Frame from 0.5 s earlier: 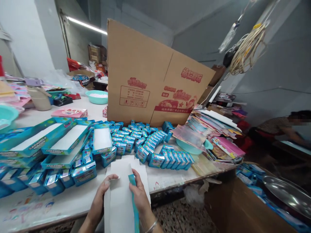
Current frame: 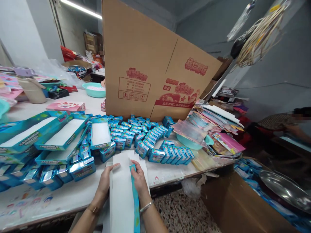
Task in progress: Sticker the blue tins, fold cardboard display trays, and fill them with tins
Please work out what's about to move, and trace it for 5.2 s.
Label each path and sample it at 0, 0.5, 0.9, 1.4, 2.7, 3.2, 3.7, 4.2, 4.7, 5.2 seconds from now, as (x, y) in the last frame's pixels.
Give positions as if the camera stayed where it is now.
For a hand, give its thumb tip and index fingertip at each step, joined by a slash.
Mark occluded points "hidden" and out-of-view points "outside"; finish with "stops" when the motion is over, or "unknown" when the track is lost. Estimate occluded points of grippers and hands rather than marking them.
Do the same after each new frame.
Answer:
blue cardboard display tray: (124, 197) (124, 206) (125, 204) (122, 211) (106, 201) (117, 194) (122, 194) (92, 129) (93, 132) (93, 132)
blue cardboard display tray: hidden hidden hidden hidden (126, 223) (126, 223) (126, 223) (126, 223) (125, 185) (128, 191)
left hand: (116, 167)/(119, 166) (117, 167)/(121, 166) (116, 167)/(120, 165) (119, 164)/(116, 156) (116, 179)/(122, 174) (109, 187)/(113, 180) (108, 185)/(114, 186) (63, 173)/(64, 164) (112, 190)/(105, 176) (104, 182)/(94, 169)
right hand: (131, 168)/(131, 161) (132, 166)/(131, 168) (132, 173)/(130, 168) (135, 166)/(133, 164) (130, 168)/(133, 167) (129, 178)/(130, 175) (132, 177)/(130, 178) (104, 129)/(108, 132) (137, 176)/(144, 167) (147, 172)/(146, 160)

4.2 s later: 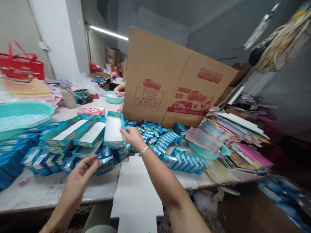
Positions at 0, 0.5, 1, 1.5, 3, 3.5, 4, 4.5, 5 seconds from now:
blue cardboard display tray: (136, 194) (140, 183) (145, 187) (142, 191) (138, 179) (138, 193) (137, 196) (126, 203) (125, 194)
left hand: (97, 162)/(95, 156) (128, 186)/(122, 173) (123, 176)/(113, 165) (125, 170)/(130, 167) (134, 160)/(139, 161) (133, 156)/(137, 156) (137, 158)/(139, 155) (136, 165)/(137, 161) (132, 183)/(136, 172)
right hand: (125, 130)/(127, 133) (150, 177)/(156, 169) (161, 173)/(159, 162) (161, 179)/(157, 164) (150, 164)/(148, 161) (145, 161)/(143, 162) (140, 162)/(137, 159) (143, 168)/(141, 167) (141, 172)/(141, 169)

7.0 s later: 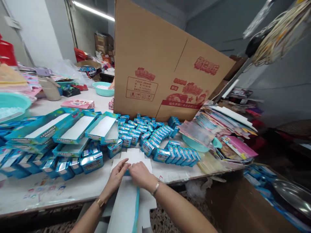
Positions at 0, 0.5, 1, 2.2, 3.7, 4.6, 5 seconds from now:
blue cardboard display tray: (125, 202) (122, 189) (118, 191) (116, 191) (75, 127) stops
blue cardboard display tray: hidden (132, 219) (132, 219) (132, 219) (130, 185) (125, 195) (129, 197)
left hand: (128, 163)/(129, 159) (118, 180)/(127, 169) (120, 174)/(123, 176) (106, 181)/(112, 180) (110, 193)/(110, 183) (108, 177)/(118, 162) (117, 165)/(121, 166)
right hand: (131, 176)/(129, 172) (139, 164)/(138, 164) (130, 174)/(129, 170) (131, 174)/(131, 174) (145, 175)/(151, 171) (154, 176)/(145, 167) (148, 163)/(144, 162)

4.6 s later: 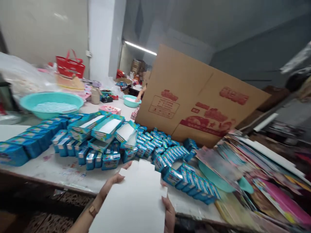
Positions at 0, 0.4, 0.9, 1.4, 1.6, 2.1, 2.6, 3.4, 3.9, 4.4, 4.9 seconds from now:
blue cardboard display tray: (134, 201) (138, 203) (134, 203) (135, 208) (133, 208) (121, 199) (125, 201) (145, 200) (135, 198) (133, 208) (129, 211)
left hand: (124, 176)/(133, 166) (132, 168)/(134, 171) (138, 163)/(136, 157) (139, 163)/(142, 163) (140, 164)/(142, 163) (128, 183)/(136, 178) (130, 184)/(139, 178) (130, 173)/(130, 164) (131, 180)/(132, 172) (136, 169)/(132, 161) (138, 176)/(136, 170)
right hand: (164, 193)/(155, 181) (160, 177)/(155, 175) (151, 169)/(148, 167) (141, 173)/(140, 170) (139, 174)/(138, 171) (148, 182)/(151, 184) (148, 178)/(149, 175) (144, 188)/(139, 174) (147, 194)/(150, 174) (149, 173)/(144, 175) (138, 178)/(137, 175)

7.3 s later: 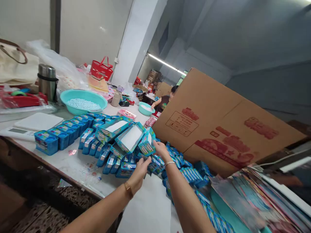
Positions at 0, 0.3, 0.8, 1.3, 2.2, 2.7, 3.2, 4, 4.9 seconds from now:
blue cardboard display tray: (148, 207) (148, 207) (152, 220) (157, 225) (155, 227) (150, 230) (136, 225) (138, 212) (156, 231)
left hand: (151, 157)/(151, 159) (146, 185)/(143, 178) (144, 205)/(138, 185) (147, 188)/(148, 181) (153, 179)/(149, 172) (159, 181)/(158, 181) (152, 192)/(153, 185) (134, 195)/(139, 200) (154, 205)/(153, 191)
right hand: (154, 139)/(153, 144) (165, 177)/(167, 178) (165, 204)/(172, 201) (181, 215)/(176, 197) (170, 192)/(166, 195) (162, 187)/(156, 188) (156, 195)/(154, 190) (152, 201)/(150, 199) (161, 205)/(161, 191)

